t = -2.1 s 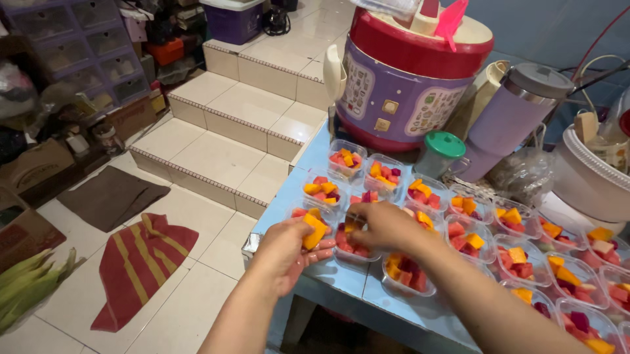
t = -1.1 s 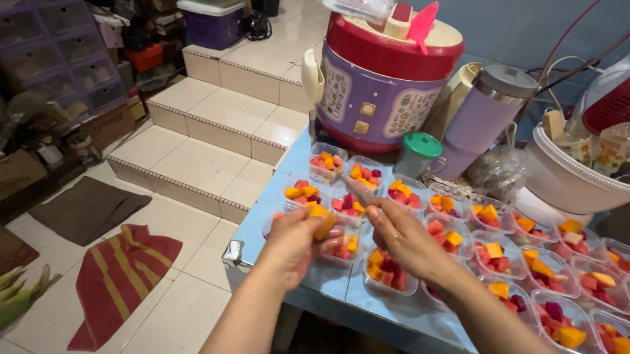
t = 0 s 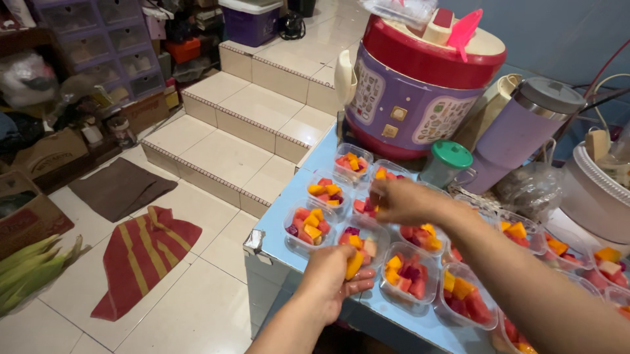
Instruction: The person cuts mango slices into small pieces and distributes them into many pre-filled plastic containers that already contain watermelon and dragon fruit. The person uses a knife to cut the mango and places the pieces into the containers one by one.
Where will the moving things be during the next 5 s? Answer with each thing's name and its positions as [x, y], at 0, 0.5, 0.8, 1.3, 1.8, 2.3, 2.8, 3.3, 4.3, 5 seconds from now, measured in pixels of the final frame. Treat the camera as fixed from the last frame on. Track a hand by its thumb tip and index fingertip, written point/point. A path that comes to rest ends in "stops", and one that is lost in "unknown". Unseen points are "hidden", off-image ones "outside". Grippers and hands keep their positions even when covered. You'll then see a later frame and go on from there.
red-handled knife: [385, 212] [400, 197] [389, 186] [399, 246] [397, 252] [386, 245] [418, 267] [392, 238] [528, 301] [431, 278]
peeled mango slice: [353, 264] [347, 232] [349, 239] [356, 228] [362, 230] [364, 234] [337, 226] [327, 222] [351, 225] [404, 243]
left hand: [352, 250]/[362, 251] [350, 228]/[354, 226] [356, 235]/[361, 233] [363, 234]/[370, 227] [371, 235]/[377, 230] [367, 227]/[372, 228] [333, 221]/[341, 212] [323, 221]/[319, 208] [346, 222]/[353, 214] [404, 242]/[414, 237]
right hand: [380, 219]/[380, 205] [380, 208]/[380, 194] [376, 198]/[380, 188] [388, 215]/[370, 224] [389, 234]/[373, 227] [381, 238]/[375, 229] [402, 226]/[394, 224] [379, 226]/[373, 212] [513, 251]/[511, 267] [430, 253]/[414, 243]

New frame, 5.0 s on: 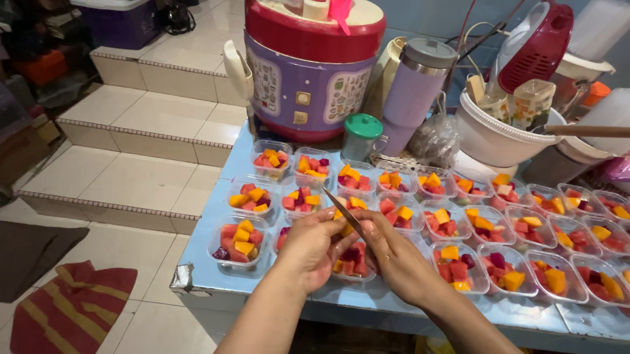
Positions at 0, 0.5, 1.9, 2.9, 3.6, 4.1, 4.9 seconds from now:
red-handled knife: [372, 246] [381, 251] [627, 308] [568, 262] [543, 217] hidden hidden
peeled mango slice: [343, 220] [354, 227] [542, 290] [407, 215] [482, 227] [469, 223] [477, 231]
left hand: [342, 219]/[350, 211] [353, 225]/[363, 217] [555, 276]/[552, 278] [409, 201]/[394, 193] [479, 210]/[492, 212] [466, 206]/[477, 214] [473, 214]/[484, 219]
right hand: [365, 224]/[350, 218] [368, 232]/[366, 227] [584, 291]/[574, 281] [532, 252]/[530, 254] [507, 207]/[501, 207] [499, 187]/[488, 175] [505, 191]/[499, 179]

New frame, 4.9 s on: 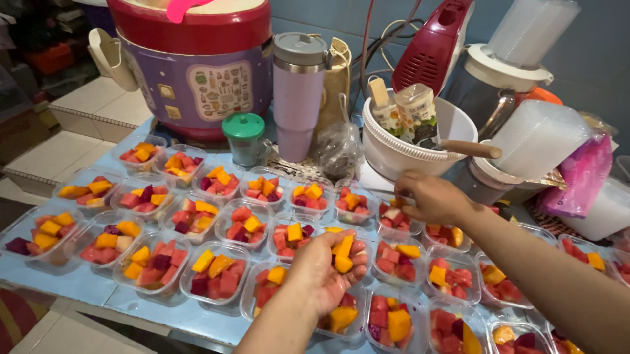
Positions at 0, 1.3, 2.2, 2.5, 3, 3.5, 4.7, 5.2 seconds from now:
red-handled knife: hidden [342, 221] [298, 201] [286, 195] [321, 209] [364, 222] [413, 257] [488, 292]
peeled mango slice: [343, 253] [210, 215] [205, 228] [210, 225] [235, 228] [295, 230] hidden [366, 204]
small mango chunk: [397, 202] [313, 220] [284, 201] [276, 196] [285, 197] [326, 206] [374, 242] [443, 267]
left hand: [341, 234]/[354, 241] [202, 199]/[213, 198] [195, 214]/[207, 209] [200, 212]/[213, 203] [225, 204]/[238, 204] [291, 218]/[299, 203] [236, 217]/[232, 207] [372, 210]/[366, 212]
right hand: [406, 210]/[401, 196] [307, 211]/[308, 211] [268, 211]/[270, 203] [263, 208]/[269, 205] [296, 184]/[283, 187] [329, 196]/[332, 195] [377, 233]/[377, 237] [450, 256]/[450, 261]

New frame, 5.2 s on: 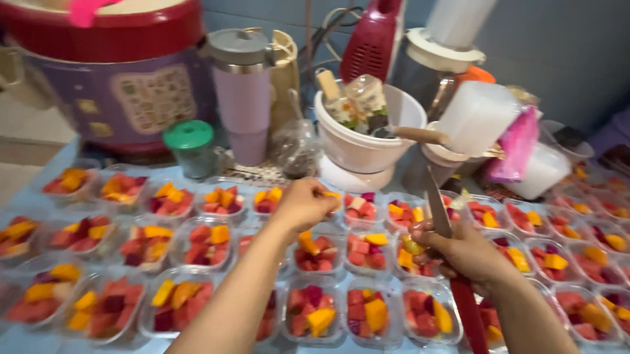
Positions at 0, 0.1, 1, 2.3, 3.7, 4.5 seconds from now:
red-handled knife: [453, 261] [452, 260] [410, 242] [393, 229] [402, 236] [424, 218]
peeled mango slice: [332, 197] [353, 199] [351, 239] [346, 229] [292, 240] [248, 222]
small mango chunk: [411, 245] [414, 246] [366, 219] [365, 211] [362, 224] [387, 209]
left hand: [338, 201]/[332, 205] [355, 203]/[350, 209] [361, 216]/[368, 222] [357, 207]/[365, 206] [282, 220]/[285, 204] [243, 225]/[237, 208]
right hand: [416, 234]/[417, 237] [418, 237]/[414, 239] [388, 203]/[376, 216] [384, 206]/[368, 203] [364, 215]/[364, 216] [391, 207]/[389, 202]

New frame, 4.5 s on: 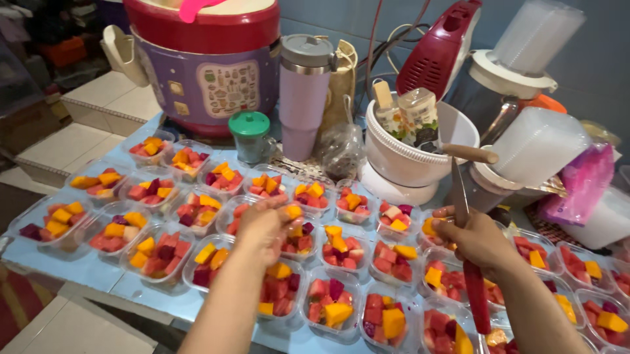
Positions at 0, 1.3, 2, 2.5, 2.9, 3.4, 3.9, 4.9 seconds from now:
red-handled knife: [469, 244] [481, 265] [481, 304] [445, 292] [354, 245] [265, 218] [266, 217] [283, 233]
small mango chunk: [430, 227] [435, 246] [426, 250] [419, 254] [342, 220] [265, 205] [265, 208] [271, 196]
left hand: [288, 213]/[285, 197] [423, 239]/[440, 243] [440, 253]/[448, 249] [414, 256]/[420, 249] [333, 223]/[340, 222] [255, 206]/[258, 211] [249, 206]/[252, 210] [269, 207]/[270, 211]
right hand: [435, 226]/[433, 221] [443, 244]/[447, 239] [466, 268]/[449, 258] [430, 268]/[428, 252] [345, 232]/[349, 227] [255, 211]/[269, 207] [247, 206]/[275, 210] [255, 192]/[271, 209]

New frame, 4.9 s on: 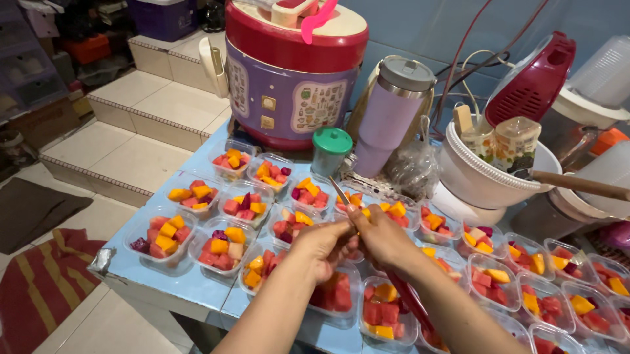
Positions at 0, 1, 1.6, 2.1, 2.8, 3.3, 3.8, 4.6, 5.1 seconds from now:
red-handled knife: [379, 251] [529, 327] outside outside outside outside outside outside outside
small mango chunk: [365, 212] [490, 293] outside outside outside hidden hidden hidden hidden
left hand: [352, 222]/[353, 226] [481, 283]/[491, 292] outside outside outside outside outside outside outside
right hand: [353, 208]/[361, 225] [487, 300]/[492, 295] outside outside outside outside outside outside outside

